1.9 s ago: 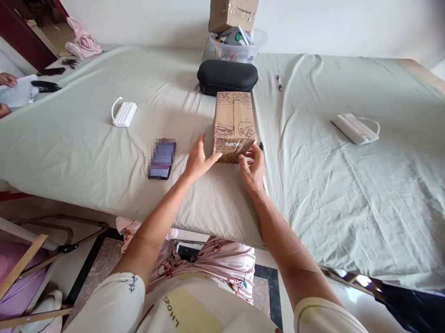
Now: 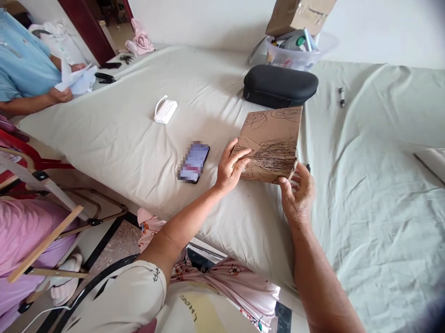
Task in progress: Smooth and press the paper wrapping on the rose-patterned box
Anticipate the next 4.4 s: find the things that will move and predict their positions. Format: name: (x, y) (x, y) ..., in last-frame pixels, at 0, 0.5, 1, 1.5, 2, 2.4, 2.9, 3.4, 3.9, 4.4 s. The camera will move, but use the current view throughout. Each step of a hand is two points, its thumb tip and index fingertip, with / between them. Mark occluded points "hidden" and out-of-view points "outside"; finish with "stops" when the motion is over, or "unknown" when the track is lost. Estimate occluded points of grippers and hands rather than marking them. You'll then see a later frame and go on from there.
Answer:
rose-patterned cardboard box: (270, 145) (284, 149) (274, 144) (280, 146) (279, 150) (276, 151) (271, 150) (289, 148) (291, 150) (279, 154)
left hand: (246, 159)/(249, 150) (259, 169)/(255, 160) (251, 161)/(249, 156) (253, 165)/(248, 162) (258, 170)/(247, 147) (258, 168)/(242, 146) (254, 165)/(245, 144) (247, 161)/(246, 159) (256, 169)/(254, 163) (257, 172)/(258, 155)
right hand: (278, 178)/(292, 163) (292, 180)/(303, 168) (265, 181)/(278, 167) (292, 179)/(296, 169) (281, 182)/(284, 172) (276, 183)/(289, 172) (264, 186)/(295, 158) (304, 181)/(311, 172) (300, 183)/(298, 175) (291, 186)/(293, 173)

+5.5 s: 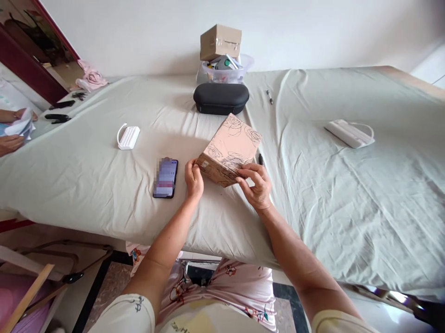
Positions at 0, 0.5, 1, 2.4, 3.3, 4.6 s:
left hand: (194, 162)/(197, 160) (216, 172)/(212, 161) (212, 171)/(213, 169) (201, 166)/(195, 154) (219, 173)/(226, 163) (203, 168)/(195, 156)
right hand: (236, 177)/(235, 171) (223, 186)/(214, 174) (258, 163)/(256, 154) (265, 168)/(268, 161) (244, 172)/(236, 163) (243, 173)/(248, 172)

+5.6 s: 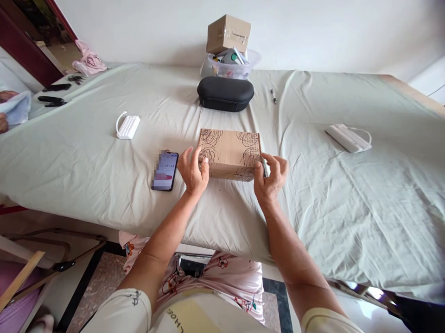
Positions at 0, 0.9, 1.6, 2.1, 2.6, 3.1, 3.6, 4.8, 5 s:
rose-patterned cardboard box: (229, 154) (227, 151) (224, 146) (228, 146) (231, 149) (229, 154) (229, 147) (231, 142) (233, 141)
left hand: (206, 159)/(203, 150) (202, 158)/(203, 156) (201, 159)/(194, 156) (200, 155)/(192, 149) (203, 159)/(199, 145) (215, 162)/(211, 148) (235, 181)/(231, 162) (216, 168)/(212, 151) (213, 171)/(213, 159)
right hand: (256, 163)/(257, 155) (262, 164)/(256, 159) (241, 168)/(248, 166) (250, 164)/(258, 158) (260, 163)/(261, 155) (251, 169)/(253, 163) (238, 177)/(233, 170) (238, 171)/(244, 173) (238, 173)/(244, 174)

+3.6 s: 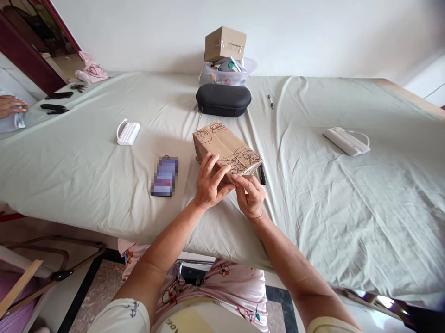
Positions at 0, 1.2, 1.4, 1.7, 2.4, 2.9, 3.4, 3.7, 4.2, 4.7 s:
rose-patterned cardboard box: (227, 153) (229, 147) (231, 146) (231, 146) (229, 143) (225, 143) (231, 152) (224, 154) stops
left hand: (234, 186)/(229, 167) (215, 172)/(210, 156) (212, 176)/(212, 164) (213, 178)/(209, 175) (212, 172)/(209, 174) (210, 168)/(205, 176) (201, 166)/(206, 167) (211, 169)/(206, 156) (209, 167)/(210, 159) (223, 178)/(221, 165)
right hand: (237, 182)/(231, 175) (237, 176)/(243, 178) (237, 177)/(243, 179) (230, 179)/(239, 179) (236, 174)/(241, 177) (238, 173)/(244, 176) (261, 167)/(260, 168) (242, 173)/(243, 175) (238, 176)/(237, 178) (229, 182)/(222, 171)

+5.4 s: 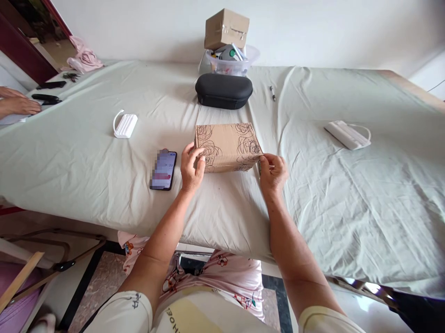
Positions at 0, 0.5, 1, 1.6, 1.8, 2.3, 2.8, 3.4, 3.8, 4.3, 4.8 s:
rose-patterned cardboard box: (227, 148) (228, 145) (229, 144) (233, 156) (233, 155) (231, 153) (231, 150) (231, 143) (231, 141) (229, 151) (230, 149)
left hand: (202, 157)/(202, 150) (206, 160)/(198, 149) (205, 160)/(198, 150) (204, 161)/(202, 150) (209, 163)/(211, 156) (212, 164)/(217, 159) (201, 156)/(197, 149) (199, 166)/(198, 162) (202, 159)/(197, 155) (209, 159)/(208, 152) (216, 166)/(223, 159)
right hand: (261, 156)/(259, 157) (250, 162)/(250, 162) (246, 165)/(248, 161) (270, 160)/(265, 159) (261, 161)/(259, 155) (244, 168)/(236, 159) (261, 160)/(262, 154) (247, 169)/(249, 167) (253, 163)/(259, 153) (256, 161)/(254, 156) (238, 167)/(229, 160)

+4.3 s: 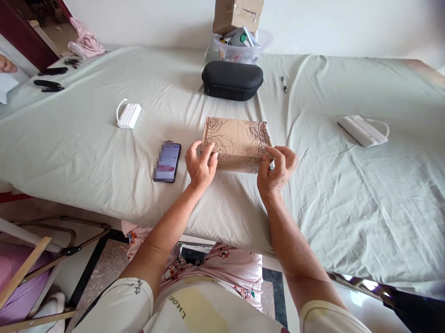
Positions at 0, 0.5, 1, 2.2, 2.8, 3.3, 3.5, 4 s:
rose-patterned cardboard box: (236, 144) (237, 142) (236, 139) (228, 137) (226, 137) (237, 139) stops
left hand: (215, 152)/(214, 145) (222, 160)/(230, 152) (208, 152)/(208, 144) (210, 152)/(195, 135) (205, 149)/(194, 136) (208, 156)/(205, 142) (206, 153)/(201, 142) (206, 150)/(201, 137)
right hand: (264, 156)/(262, 150) (244, 161)/(236, 154) (262, 155)/(259, 152) (249, 152)/(253, 141) (248, 156)/(253, 142) (264, 159)/(266, 146) (261, 160)/(264, 145) (260, 158)/(263, 143)

